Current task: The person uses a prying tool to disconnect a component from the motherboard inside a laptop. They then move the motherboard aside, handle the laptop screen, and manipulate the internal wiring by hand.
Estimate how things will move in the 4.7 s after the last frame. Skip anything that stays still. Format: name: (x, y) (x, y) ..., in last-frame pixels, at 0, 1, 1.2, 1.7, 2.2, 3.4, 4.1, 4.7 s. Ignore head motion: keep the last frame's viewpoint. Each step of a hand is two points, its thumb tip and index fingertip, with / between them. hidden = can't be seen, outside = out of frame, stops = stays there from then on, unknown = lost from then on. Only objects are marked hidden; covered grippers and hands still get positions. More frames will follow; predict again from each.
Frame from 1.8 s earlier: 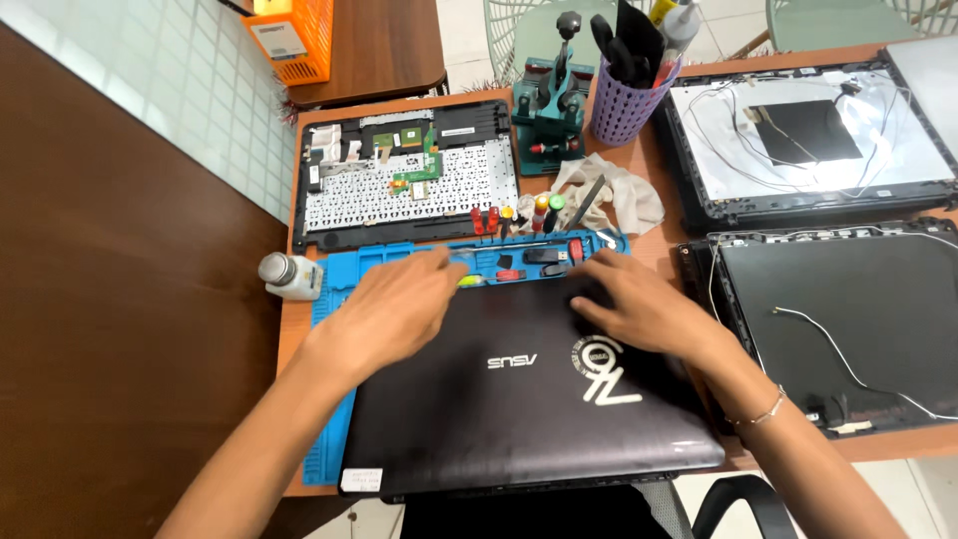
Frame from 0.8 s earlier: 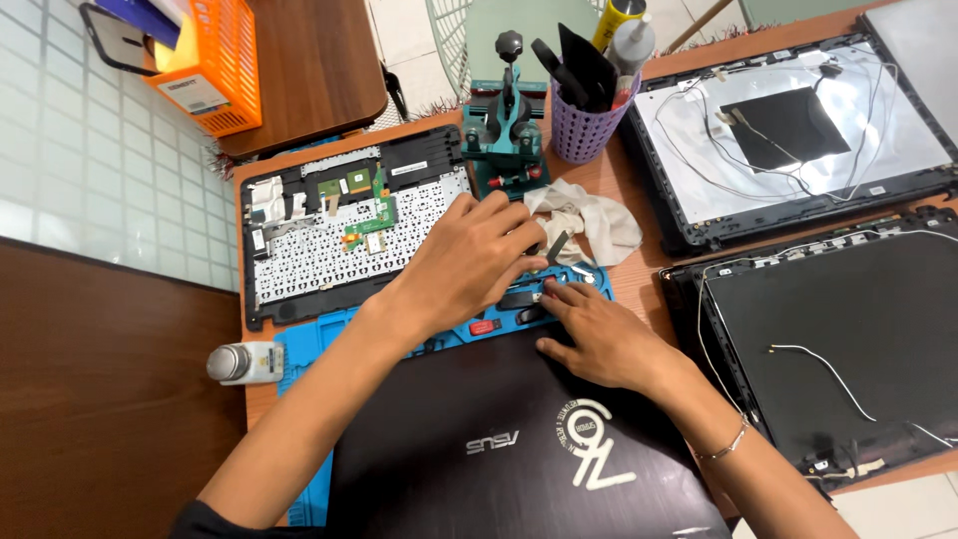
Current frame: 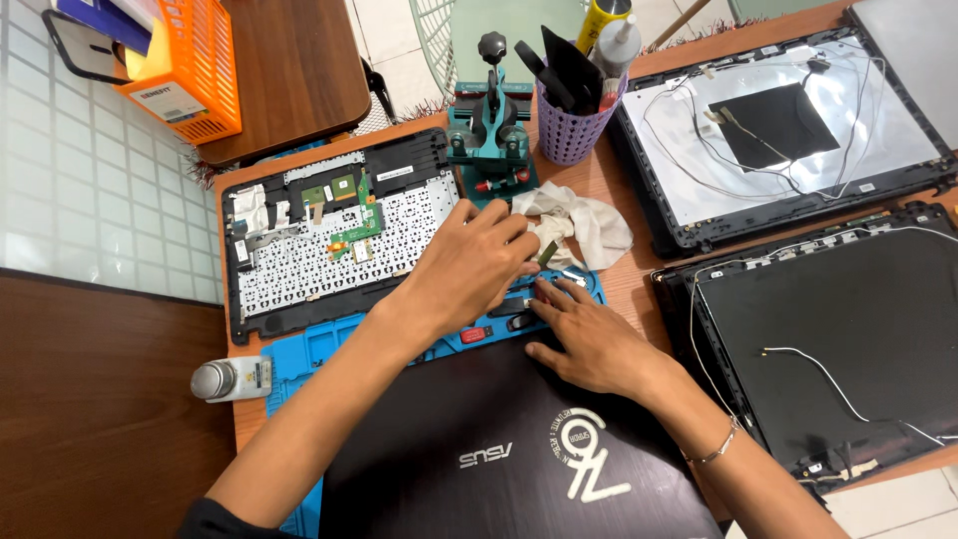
black ASUS laptop: (512, 457) (508, 461) (508, 478) (501, 468) (493, 467) (462, 391) (478, 364) (480, 366)
left hand: (533, 269)/(522, 253) (494, 495)/(457, 432) outside/(493, 499) outside/(481, 536) outside/(457, 521) (392, 238)/(375, 190) (306, 388)/(303, 360) (325, 380)/(313, 351)
right hand: (530, 352)/(538, 300) (567, 367)/(565, 314) (601, 373)/(584, 329) (637, 367)/(626, 328) (598, 386)/(615, 344) (580, 390)/(606, 332) (604, 335)/(616, 293) (609, 301)/(610, 274)

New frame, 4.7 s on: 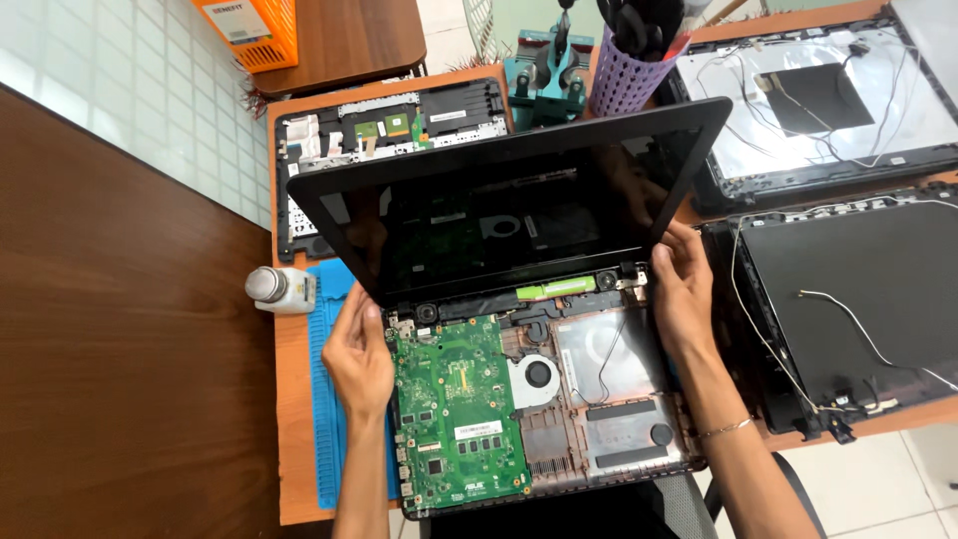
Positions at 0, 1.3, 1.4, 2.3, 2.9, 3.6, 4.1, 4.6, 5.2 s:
black ASUS laptop: (524, 302) (558, 355) (563, 364) (572, 358) (559, 354) (560, 356) (557, 354) (554, 345) (551, 348)
lime-green screwdriver with black cap: (586, 194) (586, 194) (586, 194) (586, 194) hidden hidden (600, 186) (579, 420) (290, 480)
left hand: (372, 306)/(359, 279) (386, 330)/(380, 312) (380, 359)/(381, 329) (538, 233)/(549, 183) (570, 189)/(593, 167) (574, 181)/(593, 167) (596, 195)/(590, 159) (567, 389)/(544, 335) (338, 454)/(314, 400)
right hand: (655, 247)/(656, 221) (774, 269)/(735, 278) (759, 273)/(732, 286) (689, 218)/(646, 216) (635, 223)/(599, 215) (629, 229)/(597, 214) (664, 210)/(635, 195) (731, 252)/(694, 224) (756, 288)/(709, 242)

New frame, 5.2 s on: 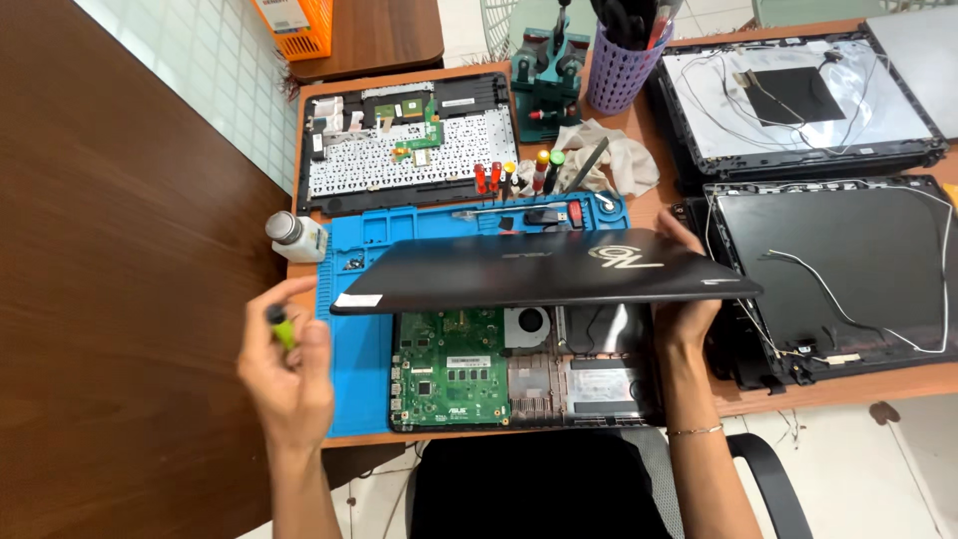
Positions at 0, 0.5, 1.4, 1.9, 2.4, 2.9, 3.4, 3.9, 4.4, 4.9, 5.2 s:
black ASUS laptop: (527, 307) (524, 304) (525, 303) (521, 298) (517, 290) (518, 279) (518, 261) stops
lime-green screwdriver with black cap: (283, 329) (336, 273) (336, 270) (343, 279) (335, 244) (354, 259) (359, 251) (362, 243) (367, 247) (376, 257) (371, 255)
left hand: (323, 315)/(310, 282) (345, 280)/(368, 261) (338, 262)/(370, 261) (365, 260)/(375, 267) (319, 249)/(367, 252) (361, 229)/(370, 244) (376, 217)/(367, 227) (377, 212)/(366, 235) (383, 224)/(373, 238) (389, 241)/(376, 243) (389, 244)/(376, 241)
right hand: (704, 249)/(669, 217) (703, 253)/(667, 216) (687, 238)/(661, 213) (671, 236)/(657, 219) (705, 214)/(650, 213) (694, 190)/(643, 187) (677, 166)/(642, 195) (657, 170)/(644, 207) (663, 173)/(643, 213) (657, 176)/(643, 218) (653, 172)/(649, 181)

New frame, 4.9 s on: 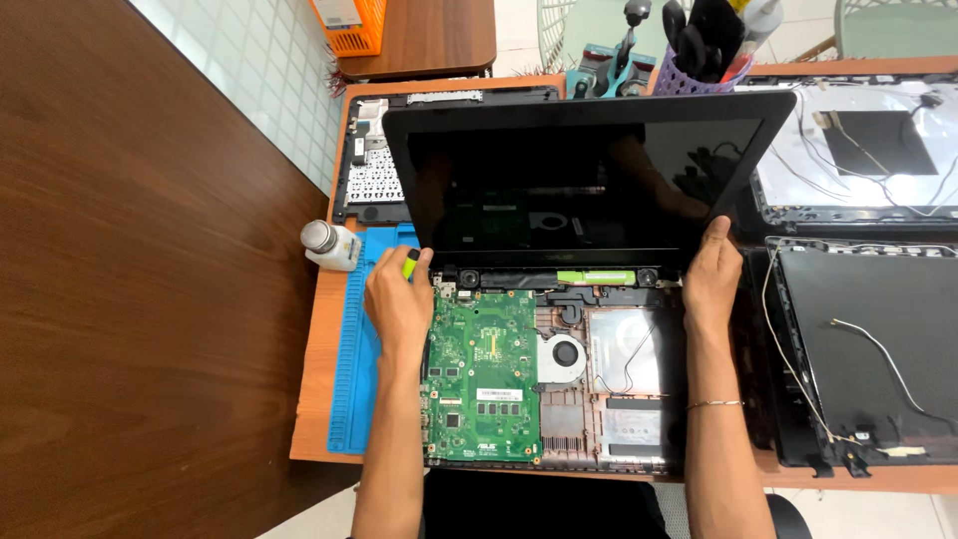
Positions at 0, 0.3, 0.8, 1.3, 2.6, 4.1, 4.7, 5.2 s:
black ASUS laptop: (560, 284) (560, 286) (530, 279) stops
lime-green screwdriver with black cap: (409, 265) (404, 263) (366, 263) (397, 270) (407, 266) (410, 270) (428, 267) (413, 264)
left hand: (426, 253)/(412, 252) (427, 257)/(412, 251) (368, 258)/(386, 257) (381, 253)/(392, 261) (415, 265)/(411, 246) (401, 271)/(400, 247) (437, 267)/(424, 250) (442, 277)/(429, 256)
right hand: (722, 219)/(697, 259) (722, 216)/(713, 224) (617, 242)/(628, 228) (454, 311)/(456, 293) (456, 305)/(457, 290) (457, 307)/(459, 292) stops

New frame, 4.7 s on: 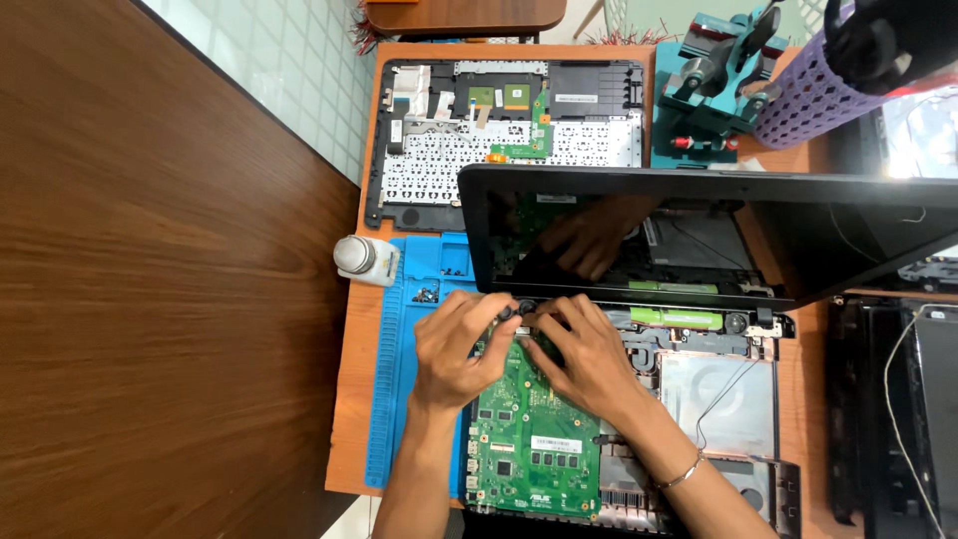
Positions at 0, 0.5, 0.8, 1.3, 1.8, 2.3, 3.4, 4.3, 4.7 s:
lime-green screwdriver with black cap: (506, 314) (487, 309) (475, 306) (456, 301) (475, 314) hidden (470, 336) stops
left hand: (514, 310)/(504, 298) (524, 330)/(509, 304) (496, 314)/(491, 289) (434, 295)/(445, 268) (458, 317)/(461, 288) (495, 314)/(497, 302) (465, 330)/(483, 336) (464, 336)/(454, 323) (455, 325)/(476, 325)
right hand: (524, 344)/(530, 325) (525, 348)/(529, 327) (522, 352)/(524, 332) (525, 368)/(518, 334) (528, 361)/(522, 335) (517, 354)/(519, 332) stops

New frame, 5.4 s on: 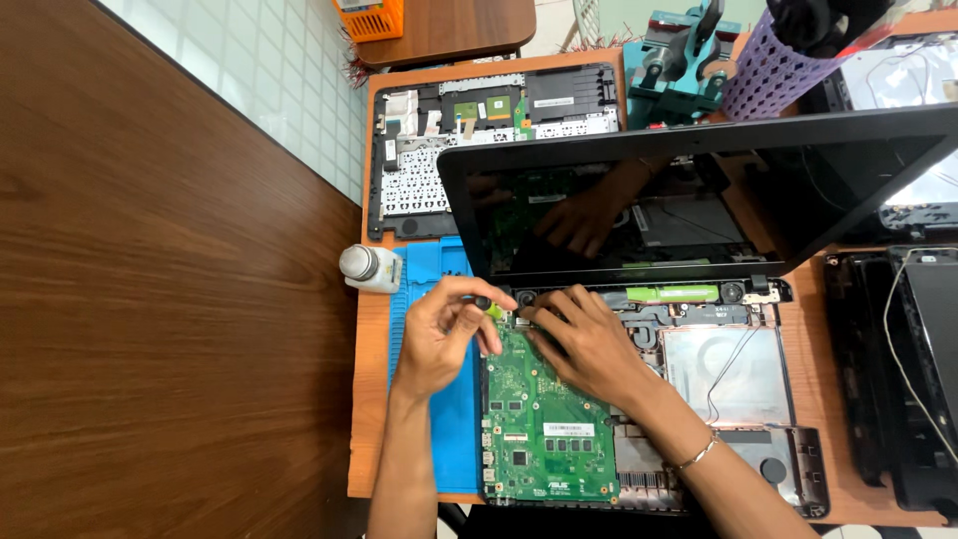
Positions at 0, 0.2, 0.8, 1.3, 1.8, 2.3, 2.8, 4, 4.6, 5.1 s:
left hand: (478, 304)/(492, 296) (485, 304)/(497, 288) (501, 302)/(487, 275) (479, 301)/(497, 300) (470, 303)/(479, 302) (474, 305)/(488, 305) (476, 313)/(495, 305) (485, 307)/(498, 300) (485, 315)/(485, 302) (497, 327)/(491, 316)

